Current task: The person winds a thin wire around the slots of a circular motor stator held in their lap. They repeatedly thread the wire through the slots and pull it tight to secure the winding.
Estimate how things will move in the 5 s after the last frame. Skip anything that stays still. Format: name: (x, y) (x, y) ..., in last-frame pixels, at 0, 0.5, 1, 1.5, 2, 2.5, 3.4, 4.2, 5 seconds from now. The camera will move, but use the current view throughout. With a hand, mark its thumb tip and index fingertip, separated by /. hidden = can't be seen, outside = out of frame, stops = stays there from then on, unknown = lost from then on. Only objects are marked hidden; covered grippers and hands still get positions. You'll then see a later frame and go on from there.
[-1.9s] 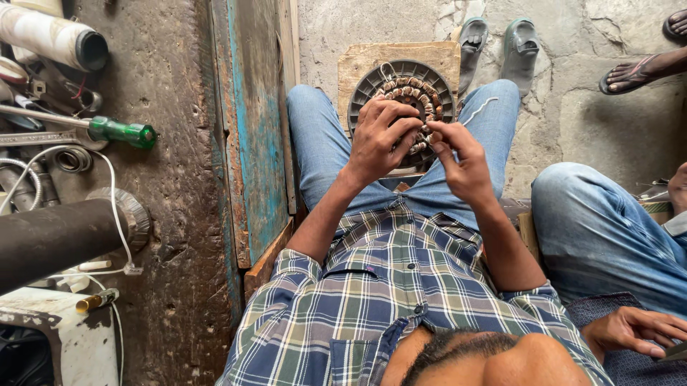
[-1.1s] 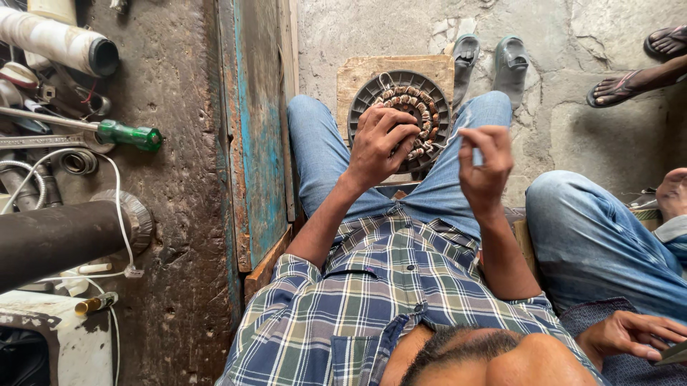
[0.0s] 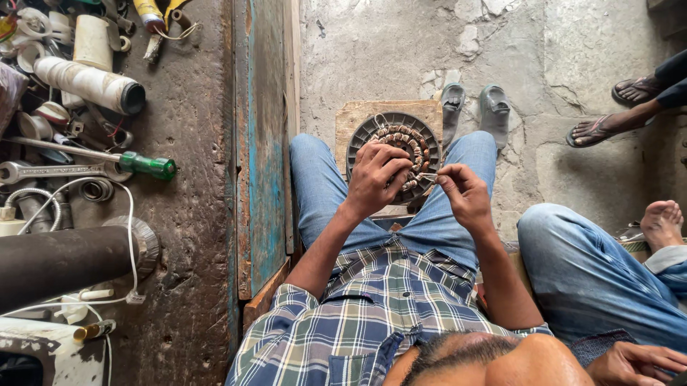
thin white binding thread: (429, 176) (413, 169) (414, 169) (431, 181) (421, 172) (423, 182) (424, 187) (448, 176) (517, 185)
right hand: (441, 179)/(441, 175) (417, 183)/(416, 173) (423, 180)/(418, 169) (445, 176)/(442, 165) (426, 180)/(424, 169) (431, 191)/(427, 178) (429, 193)/(431, 189) (483, 182)/(474, 165) (605, 193)/(589, 196)

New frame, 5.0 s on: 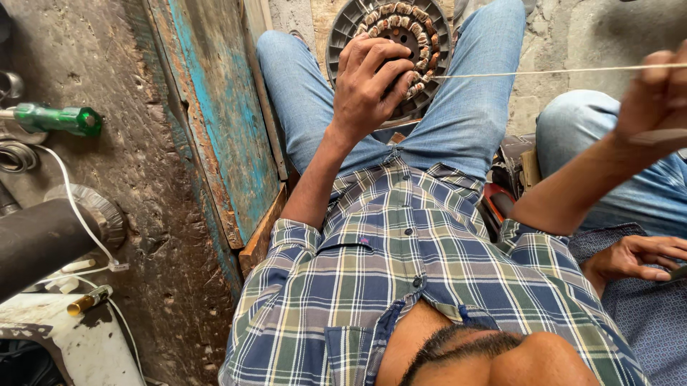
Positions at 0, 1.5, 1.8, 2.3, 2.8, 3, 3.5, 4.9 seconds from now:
thin white binding thread: (547, 72) (513, 63) (513, 62) (501, 66) (484, 58) (471, 73) (446, 74) (505, 51)
right hand: (666, 74)/(642, 79) (429, 81)/(429, 63) (427, 82)/(428, 74) (423, 84)/(430, 80) (426, 109)/(422, 64) (528, 116)/(519, 93) (471, 65)/(475, 56) (425, 83)/(420, 67)

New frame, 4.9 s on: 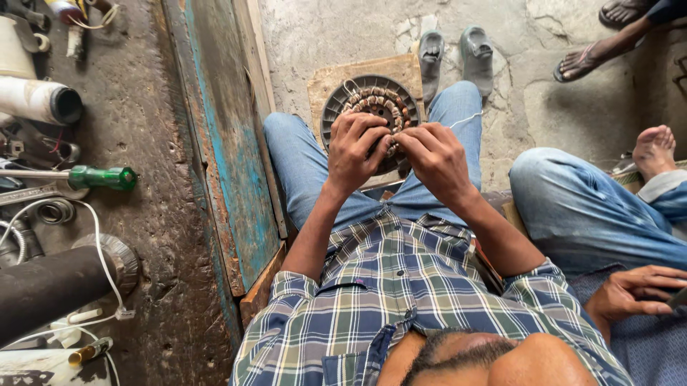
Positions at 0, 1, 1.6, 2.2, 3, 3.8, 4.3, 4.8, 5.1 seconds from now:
thin white binding thread: (466, 119) (466, 120) (437, 134) (442, 100) (438, 98) (438, 100) (440, 101) (440, 114) (459, 125)
right hand: (406, 147)/(400, 134) (409, 149)/(401, 137) (487, 123)/(483, 114) (406, 147)/(408, 142) (410, 142)/(407, 127) (413, 150)/(395, 132) (408, 149)/(403, 137) (419, 146)/(419, 140) (543, 106)/(539, 105)

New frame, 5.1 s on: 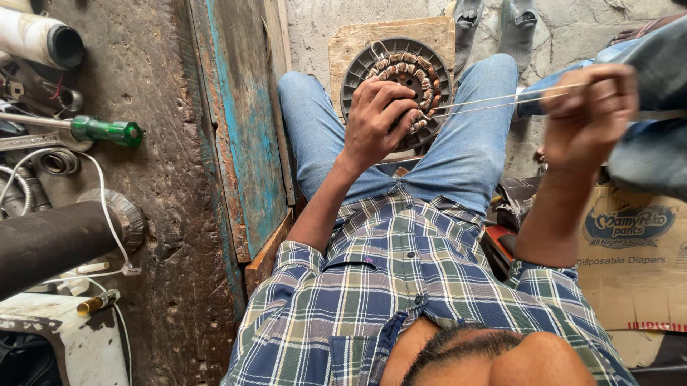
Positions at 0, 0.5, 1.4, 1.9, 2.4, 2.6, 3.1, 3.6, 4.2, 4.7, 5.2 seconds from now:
thin white binding thread: (488, 103) (482, 86) (424, 122) (425, 117) (426, 113) (425, 113) (423, 112) (424, 116) (423, 119) stops
right hand: (588, 90)/(584, 88) (514, 84)/(535, 62) (434, 117)/(439, 112) (431, 120)/(438, 119) (428, 117)/(434, 112) (426, 117)/(433, 111) (427, 116)/(433, 107) (427, 121)/(433, 110) (428, 121)/(431, 118) (422, 134)/(431, 124) (436, 137)/(436, 126)

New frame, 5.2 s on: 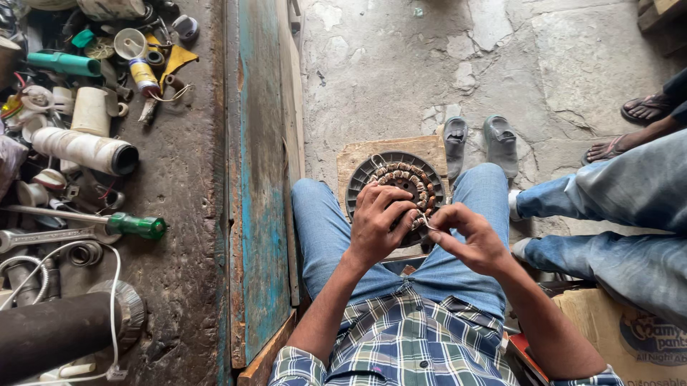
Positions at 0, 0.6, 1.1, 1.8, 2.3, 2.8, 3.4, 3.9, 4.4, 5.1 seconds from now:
thin white binding thread: (426, 222) (451, 209) (427, 217) (434, 213) (432, 214) (433, 215) (487, 241) (484, 221) (500, 224) (494, 222)
left hand: (415, 214)/(411, 208) (417, 214)/(414, 206) (416, 217)/(414, 210) outside unknown
right hand: (439, 236)/(438, 226) (499, 185)/(505, 176) (439, 218)/(435, 210) (438, 219)/(437, 203) (438, 219)/(437, 208) (438, 217)/(437, 207) (499, 238)/(488, 232) (506, 213)/(511, 199) (418, 212)/(416, 200) (427, 219)/(420, 208)

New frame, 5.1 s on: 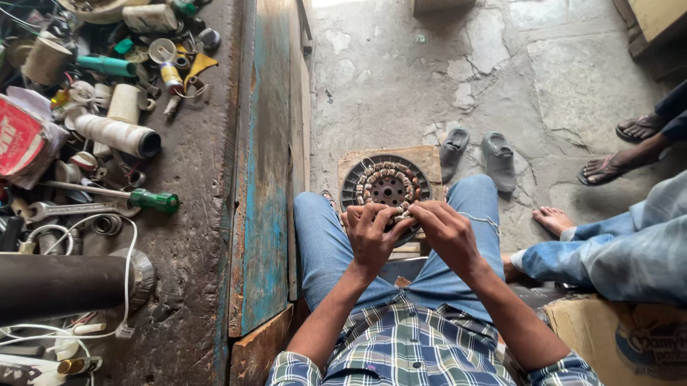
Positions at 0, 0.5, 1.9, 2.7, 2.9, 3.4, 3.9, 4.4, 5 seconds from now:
thin white binding thread: (483, 221) (478, 218) (486, 221) (428, 217) (430, 216) (423, 224) (423, 215) (482, 219) (486, 223)
left hand: (412, 220)/(396, 210) (405, 230)/(399, 213) (403, 234)/(396, 220) (397, 214)/(395, 206) (403, 210)/(402, 203) (408, 214)/(405, 207) (409, 208)/(403, 202) (398, 210)/(395, 200) (413, 218)/(411, 210)
right hand: (420, 219)/(413, 207) (421, 218)/(414, 202) (420, 215)/(423, 203) (435, 207)/(431, 190) (433, 212)/(432, 200) (431, 219)/(432, 211) (424, 217)/(425, 206) (411, 213)/(401, 196) (424, 222)/(419, 201)

